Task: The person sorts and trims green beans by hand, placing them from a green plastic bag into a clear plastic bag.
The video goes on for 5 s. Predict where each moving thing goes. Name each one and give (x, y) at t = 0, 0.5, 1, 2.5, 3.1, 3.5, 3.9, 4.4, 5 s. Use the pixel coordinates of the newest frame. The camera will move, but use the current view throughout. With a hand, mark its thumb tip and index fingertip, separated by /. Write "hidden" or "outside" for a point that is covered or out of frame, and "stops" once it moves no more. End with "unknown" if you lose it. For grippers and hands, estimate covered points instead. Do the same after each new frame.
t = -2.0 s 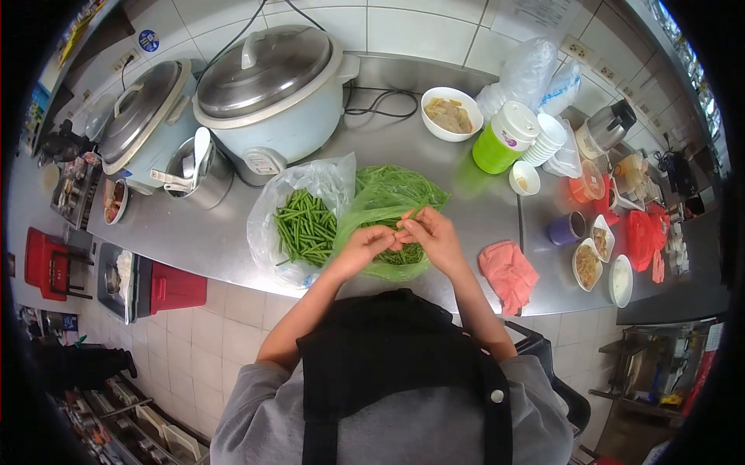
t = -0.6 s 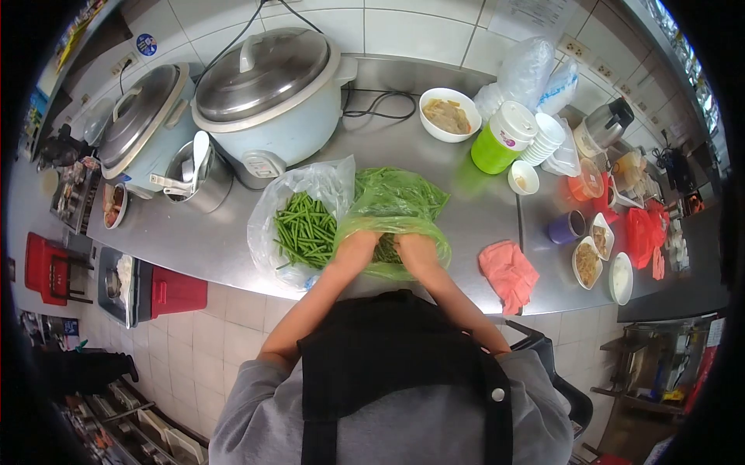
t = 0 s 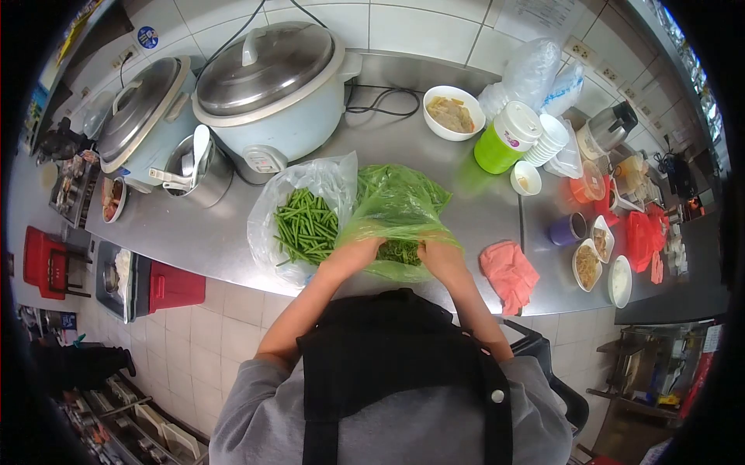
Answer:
green bean: hidden (393, 224) (409, 219) hidden hidden hidden hidden hidden hidden
green bean: hidden hidden hidden hidden hidden hidden (397, 218) (418, 215) hidden
left hand: (384, 240)/(386, 232) (375, 211)/(384, 216) (398, 235)/(403, 239) (362, 224)/(378, 205) (386, 220)/(385, 215) (381, 218)/(382, 209) (388, 219)/(388, 211) (397, 229)/(404, 228) (381, 242)/(382, 238)
right hand: (421, 247)/(422, 239) (402, 232)/(401, 235) (416, 212)/(413, 211) (416, 210)/(415, 189) (404, 219)/(405, 210) (397, 223)/(395, 206) (404, 220)/(403, 212) (434, 199)/(426, 194) (428, 210)/(423, 196)

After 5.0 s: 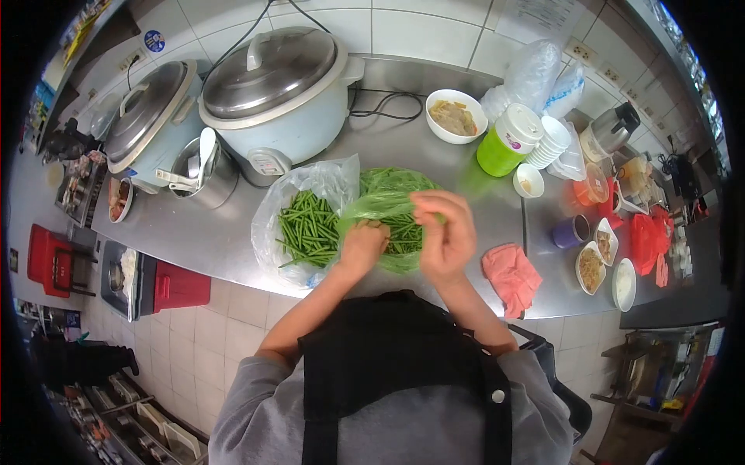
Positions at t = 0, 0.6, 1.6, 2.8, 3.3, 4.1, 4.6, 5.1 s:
left hand: (383, 244)/(384, 240) (376, 243)/(373, 239) (398, 234)/(406, 238) (377, 240)/(376, 238) (381, 219)/(387, 224) (384, 246)/(384, 241) (356, 201)/(364, 188) (376, 205)/(387, 188)
right hand: (425, 210)/(419, 196) (396, 241)/(388, 235) (432, 205)/(424, 206) (391, 247)/(389, 243) (401, 235)/(400, 235) (383, 241)/(377, 233) (413, 207)/(408, 206) (391, 208)/(392, 201)

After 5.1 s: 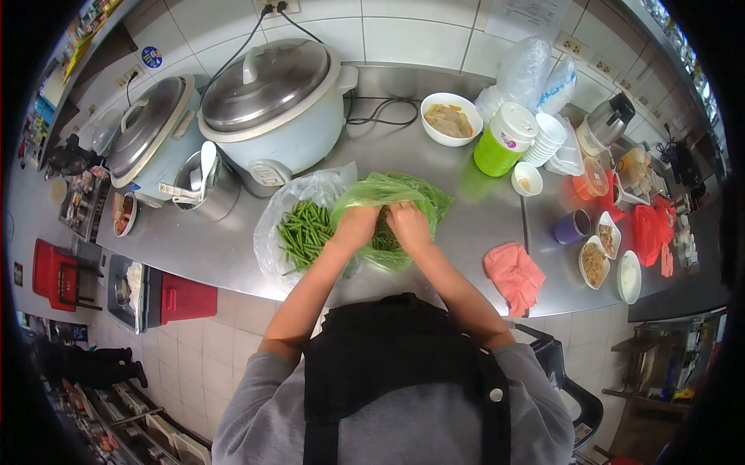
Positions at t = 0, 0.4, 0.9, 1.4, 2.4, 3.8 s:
green bean: hidden (406, 221) (393, 229) (406, 225) hidden hidden
left hand: (375, 211)/(384, 194) (383, 228)/(384, 217) (384, 225)/(389, 226) (394, 237)/(399, 240) (379, 234)/(386, 220) (380, 222)/(390, 223)
right hand: (390, 213)/(391, 206) (428, 225)/(429, 221) (399, 233)/(400, 223) (423, 209)/(419, 206) (394, 230)/(390, 221) (401, 233)/(396, 236)

